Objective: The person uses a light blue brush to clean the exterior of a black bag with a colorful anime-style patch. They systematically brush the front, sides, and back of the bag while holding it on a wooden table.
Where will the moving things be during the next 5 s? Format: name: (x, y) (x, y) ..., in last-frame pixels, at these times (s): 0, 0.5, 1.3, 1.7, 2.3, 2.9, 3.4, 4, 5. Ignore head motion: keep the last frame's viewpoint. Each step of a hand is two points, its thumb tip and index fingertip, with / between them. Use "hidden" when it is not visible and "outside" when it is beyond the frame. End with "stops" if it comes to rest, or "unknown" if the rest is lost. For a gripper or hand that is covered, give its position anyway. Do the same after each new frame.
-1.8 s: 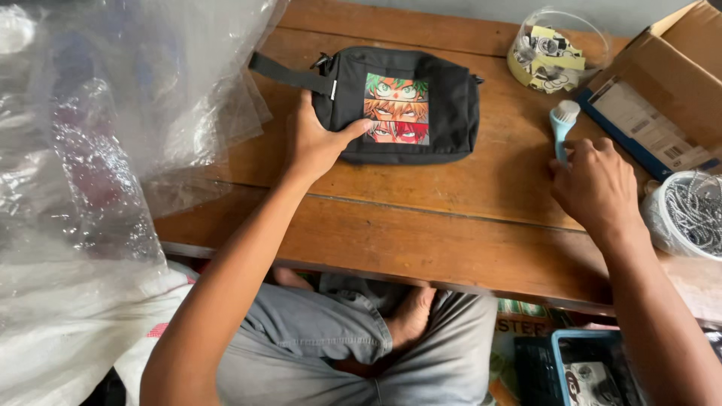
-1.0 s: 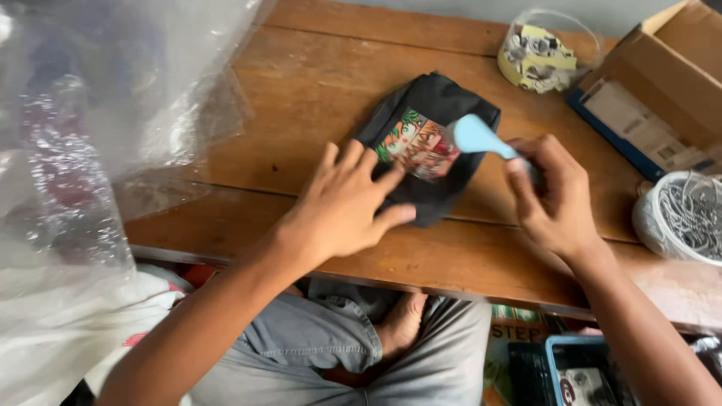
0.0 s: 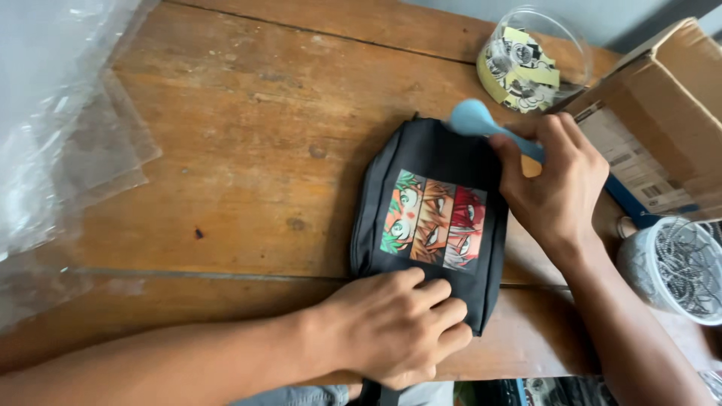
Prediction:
black pouch with anime patch: (432, 221) (432, 221) (422, 174) (421, 176) (444, 212) (448, 236) (446, 244) (444, 239) (419, 153)
light blue brush: (499, 133) (473, 155) (517, 173) (521, 154) (507, 165) (505, 171) (427, 223) (456, 169) (458, 180)
left hand: (439, 351)/(440, 336) (456, 325)/(421, 342) (440, 283)/(395, 234) (425, 297)/(396, 240) (452, 336)/(441, 243) (460, 341)/(446, 268) (453, 338)/(437, 281) (454, 341)/(441, 275) (406, 226)/(396, 214)
right hand: (500, 132)/(522, 141) (477, 157)/(498, 161) (547, 165)/(537, 174) (515, 160)/(556, 160) (524, 164)/(528, 172) (513, 167)/(529, 171) (440, 237)/(449, 224) (469, 179)/(479, 175) (478, 189)/(481, 184)

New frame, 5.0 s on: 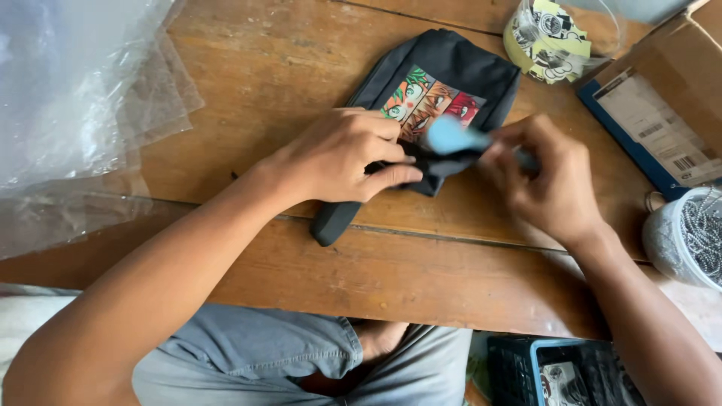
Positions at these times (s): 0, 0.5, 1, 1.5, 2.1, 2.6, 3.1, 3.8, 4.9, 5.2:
black pouch with anime patch: (434, 107) (429, 90) (462, 98) (483, 78) (483, 94) (491, 79) (472, 90) (454, 99) (476, 66) (479, 65)
light blue brush: (474, 141) (459, 152) (547, 153) (513, 165) (514, 161) (502, 181) (491, 232) (503, 213) (525, 140) (481, 194)
left hand: (418, 176)/(411, 168) (407, 125)/(374, 156) (396, 100)/(378, 139) (444, 183)/(456, 158) (456, 175)/(450, 173) (442, 156)/(438, 140) (436, 148)/(487, 144) (452, 157)/(465, 144) (444, 176)/(437, 164) (444, 190)/(449, 131)
right hand: (493, 150)/(496, 144) (468, 165)/(477, 159) (478, 200)/(534, 181) (462, 192)/(503, 116) (471, 177)/(492, 193) (480, 188)/(529, 130) (475, 187)/(493, 164) (485, 176)/(506, 179) (529, 157)/(545, 160) (506, 209)/(517, 208)

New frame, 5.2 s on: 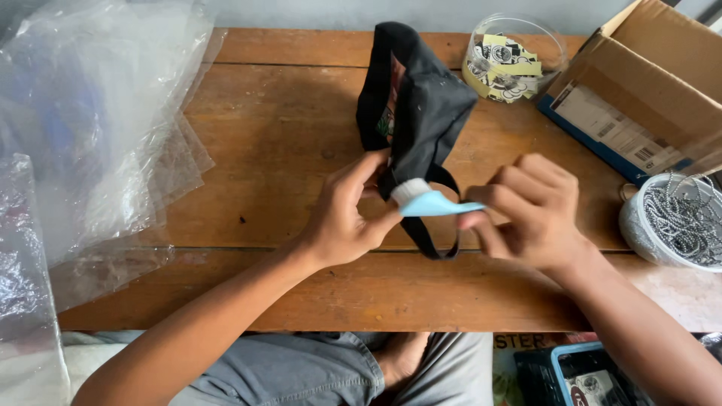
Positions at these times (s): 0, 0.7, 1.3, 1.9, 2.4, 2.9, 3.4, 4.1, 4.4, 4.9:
black pouch with anime patch: (415, 104) (415, 106) (416, 107) (416, 108) (416, 114) (420, 116) (423, 114) (407, 121) (412, 129) (429, 143)
light blue brush: (442, 205) (546, 133) (431, 219) (520, 125) (628, 75) (503, 163) (458, 196) (486, 145) (469, 218) (483, 212)
left hand: (408, 206)/(404, 157) (407, 195)/(403, 160) (406, 197)/(403, 159) (401, 191)/(409, 161) (394, 193)/(397, 169) (393, 197)/(399, 171) (399, 210)/(402, 189) (435, 234)/(406, 177) (403, 191)/(387, 182) (390, 205)/(394, 194)
right hand: (462, 214)/(477, 213) (562, 150)/(557, 157) (445, 227)/(457, 209) (527, 139)/(532, 140) (616, 104)/(616, 122) (527, 176)/(539, 183) (485, 212)/(489, 200) (449, 193)/(479, 184) (499, 214)/(493, 232) (503, 210)/(520, 230)

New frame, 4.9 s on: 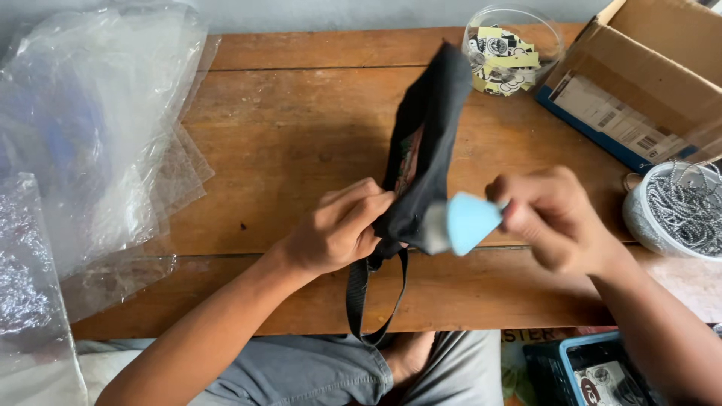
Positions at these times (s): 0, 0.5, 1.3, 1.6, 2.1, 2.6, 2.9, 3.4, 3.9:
black pouch with anime patch: (426, 149) (422, 140) (409, 138) (424, 136) (422, 143) (416, 141) (409, 139) (400, 132) (398, 132)
light blue brush: (483, 218) (454, 228) (465, 147) (440, 222) (441, 232) (473, 185) (456, 163) (453, 150) (456, 148)
left hand: (390, 212)/(393, 201) (376, 198)/(382, 193) (387, 212)/(373, 191) (386, 214)/(376, 194) (389, 232)/(377, 194) (383, 235)/(378, 191) (384, 244)/(379, 194) (378, 231)/(375, 185) (383, 231)/(376, 185)
right hand: (502, 216)/(522, 235) (473, 228)/(476, 243) (487, 160)/(475, 175) (468, 217)/(452, 229) (449, 223)/(453, 240) (488, 183)/(477, 209) (469, 172)/(465, 185) (468, 167)/(472, 184) (472, 165)/(468, 180)

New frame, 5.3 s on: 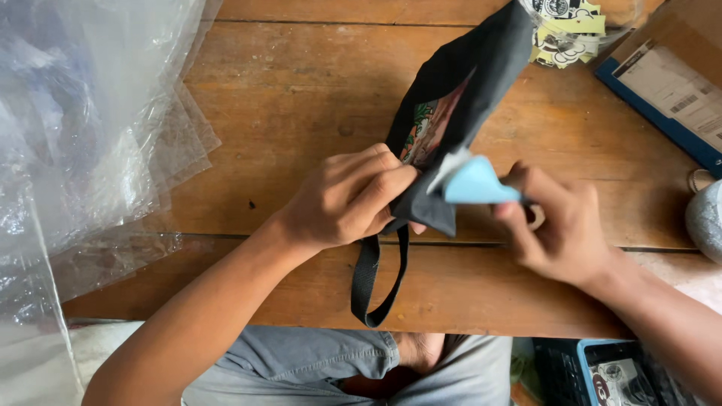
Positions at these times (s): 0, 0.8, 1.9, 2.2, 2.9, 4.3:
black pouch with anime patch: (457, 113) (444, 110) (414, 84) (412, 89) (414, 89) (407, 91)
light blue brush: (485, 188) (537, 133) (504, 186) (451, 225) (476, 180) (502, 187)
left hand: (436, 210)/(415, 180) (428, 199)/(408, 170) (407, 146)/(400, 121) (411, 149)/(402, 132) (409, 141)/(403, 126) (405, 139)/(399, 126)
right hand: (501, 204)/(511, 210) (552, 155)/(535, 177) (521, 199)/(527, 193) (470, 233)/(474, 224) (489, 198)/(509, 204) (519, 200)/(513, 188)

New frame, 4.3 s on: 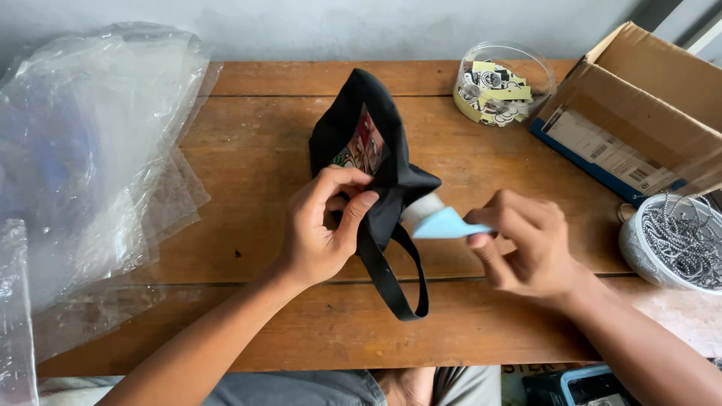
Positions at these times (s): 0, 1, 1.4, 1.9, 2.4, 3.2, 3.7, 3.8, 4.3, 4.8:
black pouch with anime patch: (370, 152) (379, 161) (387, 151) (378, 148) (382, 157) (416, 172) (393, 149) (391, 147) (380, 157) (381, 157)
light blue brush: (457, 227) (479, 180) (425, 231) (489, 193) (517, 169) (459, 203) (454, 195) (437, 206) (449, 173) (443, 175)
left hand: (371, 190)/(366, 180) (378, 197)/(382, 193) (364, 189)/(366, 182) (347, 177)/(347, 170) (336, 171)/(340, 170) (357, 188)/(355, 188) (332, 171)/(337, 153) (338, 165)/(342, 142) (324, 167)/(331, 140) (321, 171)/(333, 151)
right hand: (471, 236)/(466, 227) (512, 189)/(486, 206) (439, 243)/(445, 240) (504, 211)/(503, 208) (528, 191)/(519, 188) (475, 211)/(467, 221) (473, 207)/(464, 219) (459, 218)/(453, 229) (462, 188)/(464, 188) (456, 191)/(459, 198)

